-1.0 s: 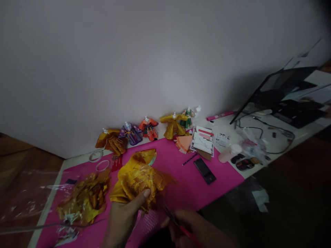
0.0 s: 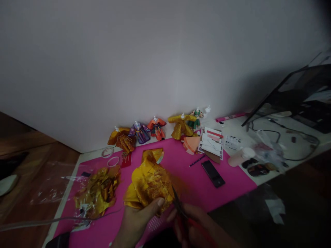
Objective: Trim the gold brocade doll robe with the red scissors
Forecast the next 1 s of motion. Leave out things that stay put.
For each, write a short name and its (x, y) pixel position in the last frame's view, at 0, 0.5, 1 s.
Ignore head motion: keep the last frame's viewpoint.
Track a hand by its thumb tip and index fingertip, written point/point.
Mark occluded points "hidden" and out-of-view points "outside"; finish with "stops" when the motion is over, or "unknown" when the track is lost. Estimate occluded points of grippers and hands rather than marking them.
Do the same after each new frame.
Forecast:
right hand: (179, 231)/(167, 221) (186, 225)/(168, 231) (188, 226)/(169, 231)

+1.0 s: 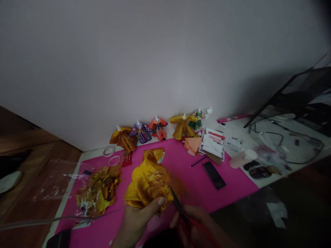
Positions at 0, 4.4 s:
gold brocade doll robe fabric: (152, 183) (153, 192)
left hand: (166, 196)/(159, 187) (168, 206)/(167, 194)

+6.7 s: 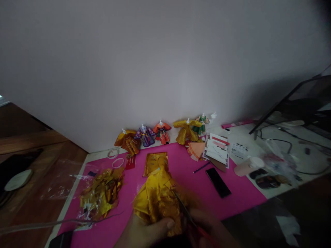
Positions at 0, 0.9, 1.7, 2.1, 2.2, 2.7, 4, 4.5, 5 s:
red-handled scissors: hidden (192, 221) hidden hidden hidden (186, 215) (187, 216) (187, 219) (188, 219)
left hand: (175, 220)/(169, 205) (174, 224)/(172, 207) (171, 222)/(171, 199) (169, 221)/(171, 202) (170, 223)/(172, 206) (174, 236)/(175, 210) (172, 244)/(173, 217) (167, 247)/(174, 216) outside/(171, 213)

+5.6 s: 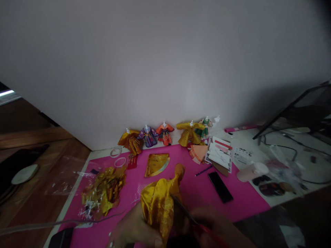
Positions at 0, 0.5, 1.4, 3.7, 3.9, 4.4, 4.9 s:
gold brocade doll robe fabric: (162, 201) (163, 199) (164, 196) (169, 193) (172, 193) stops
red-handled scissors: (193, 220) (195, 217) (196, 215) (186, 177) (189, 177) (193, 175) (195, 169)
right hand: (191, 239)/(184, 243) (191, 236)/(183, 232) (194, 230)/(183, 219) (179, 178)/(178, 178) (184, 188)/(180, 180) (190, 185)/(183, 178) (188, 177)/(189, 171)

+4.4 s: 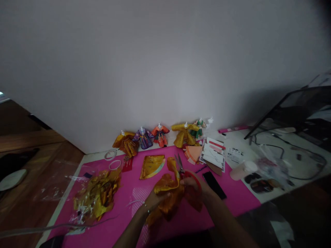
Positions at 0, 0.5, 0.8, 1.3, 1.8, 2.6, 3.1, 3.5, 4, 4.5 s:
gold brocade doll robe fabric: (169, 194) (167, 192) (168, 190) (169, 191) (172, 197) (163, 193) (162, 192) (162, 195) (164, 195) (165, 193)
red-handled scissors: (185, 174) (187, 168) (184, 165) (180, 163) (181, 164) (199, 186) (195, 216) (191, 217) (189, 214) (192, 212)
left hand: (167, 183)/(169, 181) (163, 185)/(169, 184) (176, 190)/(174, 184) (172, 184)/(173, 178) (170, 182)/(169, 176) (157, 178)/(158, 172) (152, 178)/(152, 175) (154, 180)/(157, 177) (158, 180)/(161, 179) (161, 183)/(166, 182)
right hand: (181, 184)/(175, 177) (180, 176)/(181, 171) (177, 172)/(178, 164) (172, 169)/(174, 162) (169, 170)/(173, 163) (184, 192)/(184, 180) (204, 241)/(188, 236) (183, 235)/(178, 228) (183, 232)/(177, 228) (181, 227)/(178, 220)

